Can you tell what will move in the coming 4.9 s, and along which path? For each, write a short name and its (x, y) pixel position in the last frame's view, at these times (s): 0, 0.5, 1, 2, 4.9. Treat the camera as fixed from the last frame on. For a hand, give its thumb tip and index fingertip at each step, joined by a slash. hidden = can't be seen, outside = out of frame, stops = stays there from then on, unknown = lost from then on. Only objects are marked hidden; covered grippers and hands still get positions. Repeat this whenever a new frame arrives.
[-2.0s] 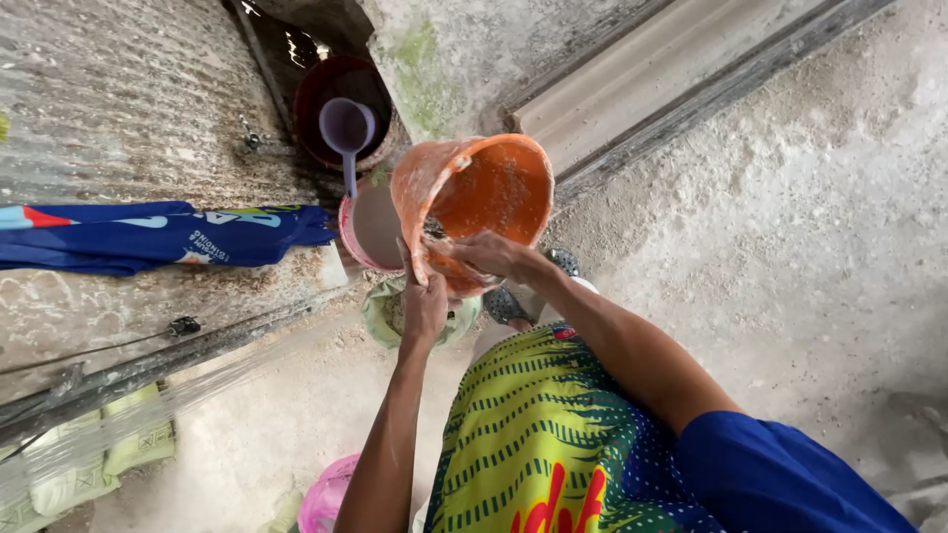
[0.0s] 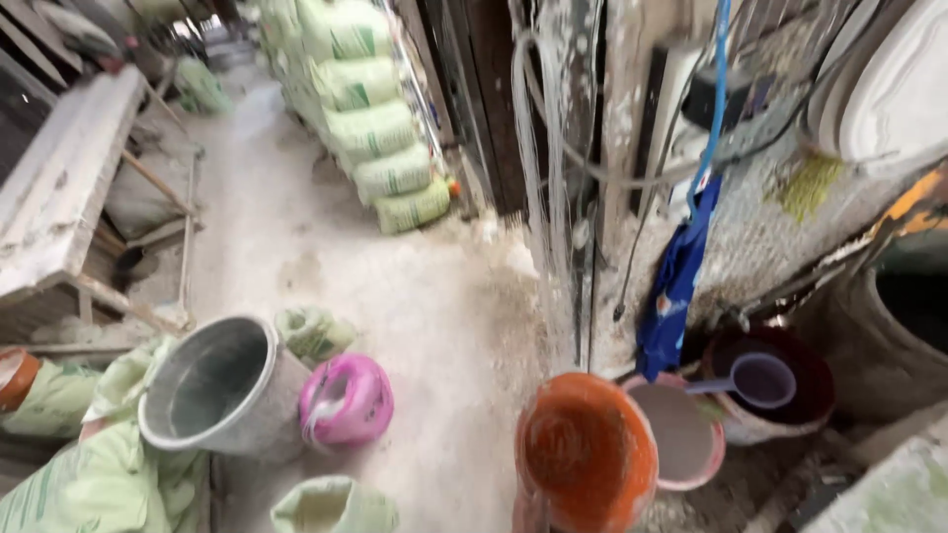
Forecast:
orange plastic bucket: (587, 452) (586, 423) (573, 420) (510, 361) outside
left hand: (533, 440)/(520, 415) (542, 454)/(529, 422) (524, 453)/(538, 454) (467, 403)/(470, 383) (740, 520)/(805, 524)

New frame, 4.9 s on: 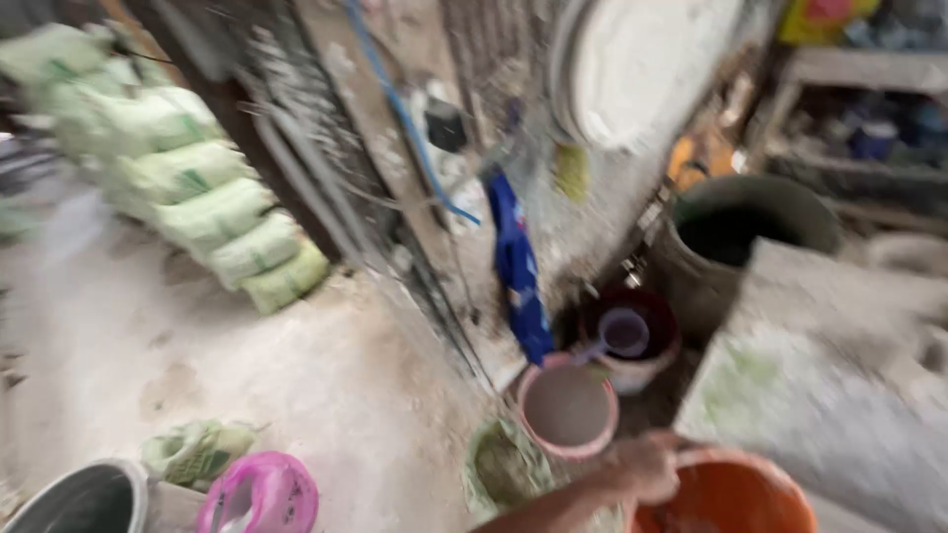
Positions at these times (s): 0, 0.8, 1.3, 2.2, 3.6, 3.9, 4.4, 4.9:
orange plastic bucket: (723, 499) (698, 490) (692, 485) (666, 469) (690, 512) (689, 505) (686, 515) outside
small plaster-caked trowel: hidden (652, 502) (637, 471) (659, 491) outside (677, 531) outside hidden
left hand: (670, 472)/(714, 454) (655, 446)/(674, 427) (642, 441)/(659, 417) (623, 418)/(599, 399) (633, 442)/(633, 437) (632, 483)/(614, 456) (618, 460)/(624, 446) (626, 490)/(631, 484)
right hand: (698, 532)/(686, 514) (649, 425)/(648, 427) (631, 471)/(629, 476) (651, 470)/(658, 470) outside (654, 510)/(658, 493) outside/(651, 531) outside

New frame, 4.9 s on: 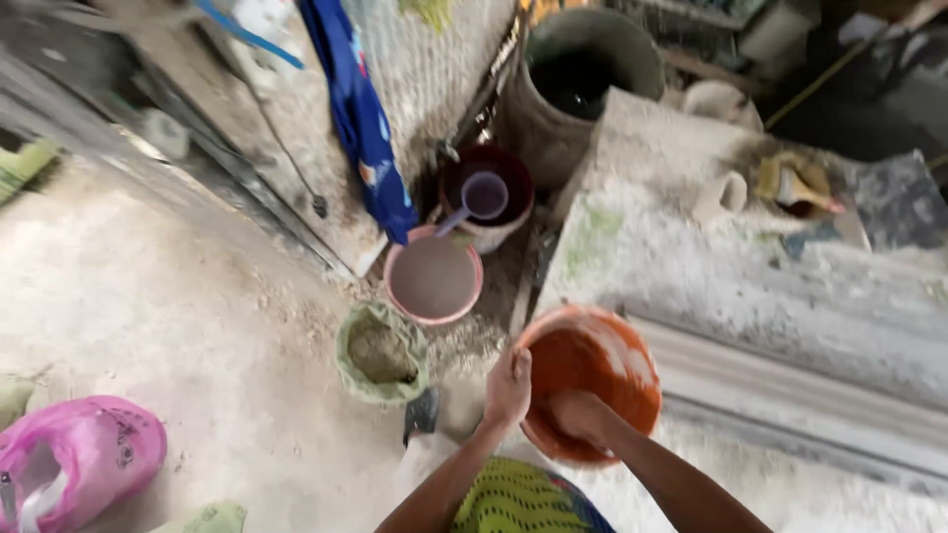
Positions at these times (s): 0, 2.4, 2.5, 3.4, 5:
orange plastic bucket: (587, 385) (588, 332) (605, 336) (562, 349) (609, 359)
small plaster-caked trowel: hidden hidden hidden (501, 362) (530, 395)
left hand: (526, 357)/(527, 349) (537, 335)/(534, 297) (555, 342)/(556, 313) (535, 321)/(524, 315) (576, 368)/(601, 329)

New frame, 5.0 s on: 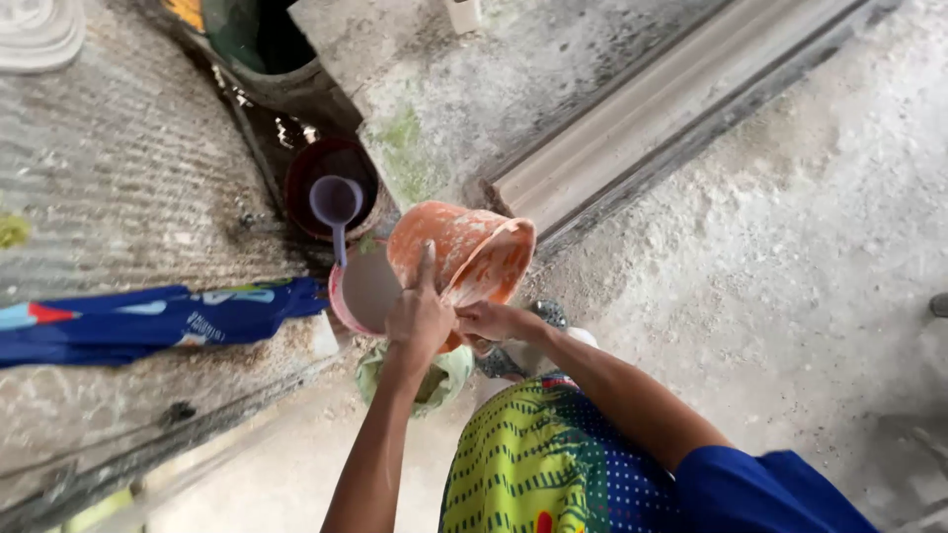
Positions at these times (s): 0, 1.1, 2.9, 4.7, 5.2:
orange plastic bucket: (462, 264) (456, 264) (430, 273) (423, 276) (419, 276)
small plaster-caked trowel: (471, 336) hidden (472, 321) (479, 308) (484, 275)
left hand: (444, 303)/(429, 253) (443, 298)/(426, 240) (432, 334)/(389, 308) (439, 342)/(398, 325) (433, 342)/(395, 324)
right hand: (460, 317)/(460, 324) (471, 307)/(464, 303) (490, 322)/(481, 308) (493, 308)/(497, 310) (490, 300)/(489, 282)

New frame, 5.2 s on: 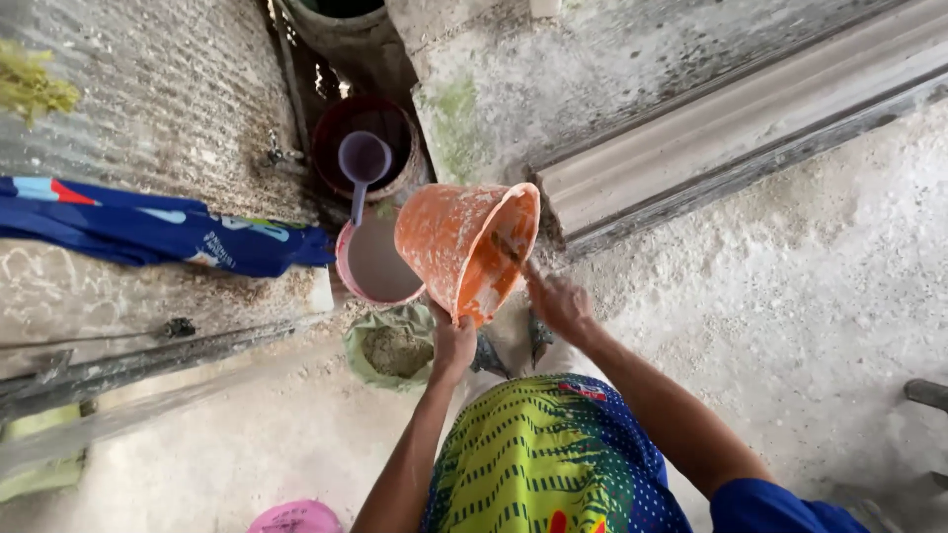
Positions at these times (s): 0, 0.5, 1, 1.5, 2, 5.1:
orange plastic bucket: (467, 249) (469, 249) (338, 440) outside (361, 375) (495, 278)
small plaster-caked trowel: (520, 264) (483, 319) (548, 311) (536, 312) (497, 295) (564, 321)
left hand: (467, 315)/(430, 290) (463, 316)/(430, 295) (374, 493)/(344, 489) outside (387, 436)/(380, 424) (495, 351)/(469, 329)
right hand: (522, 290)/(522, 272) (508, 331)/(500, 352) (555, 331)/(555, 320) (548, 333)/(553, 326) (522, 295)/(510, 297) (571, 349)/(570, 336)

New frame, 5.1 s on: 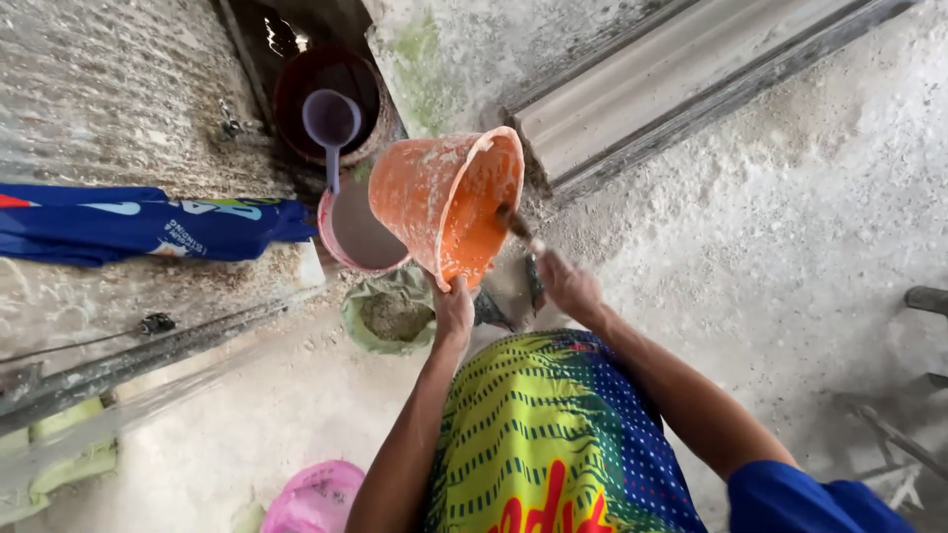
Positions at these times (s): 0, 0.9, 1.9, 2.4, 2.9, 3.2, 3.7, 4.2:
orange plastic bucket: (447, 204) (381, 231) (446, 200) (451, 196) (452, 210) (452, 204) (450, 196) (449, 194)
small plaster-caked trowel: (529, 240) (476, 235) (483, 263) (513, 201) (487, 247) (498, 230) (474, 246) (496, 195)
left hand: (457, 277)/(429, 259) (416, 291)/(416, 275) (448, 273)/(395, 234) (447, 268)/(395, 234) (446, 266)/(394, 230) (448, 266)/(395, 228) (454, 252)/(401, 230) (446, 254)/(401, 232)
right hand: (538, 266)/(536, 254) (504, 254)/(502, 248) (511, 270)/(507, 260) (523, 243)/(530, 246) (504, 263)/(510, 264) (507, 260)/(513, 243) (493, 249)/(484, 229) (500, 212)/(491, 190)

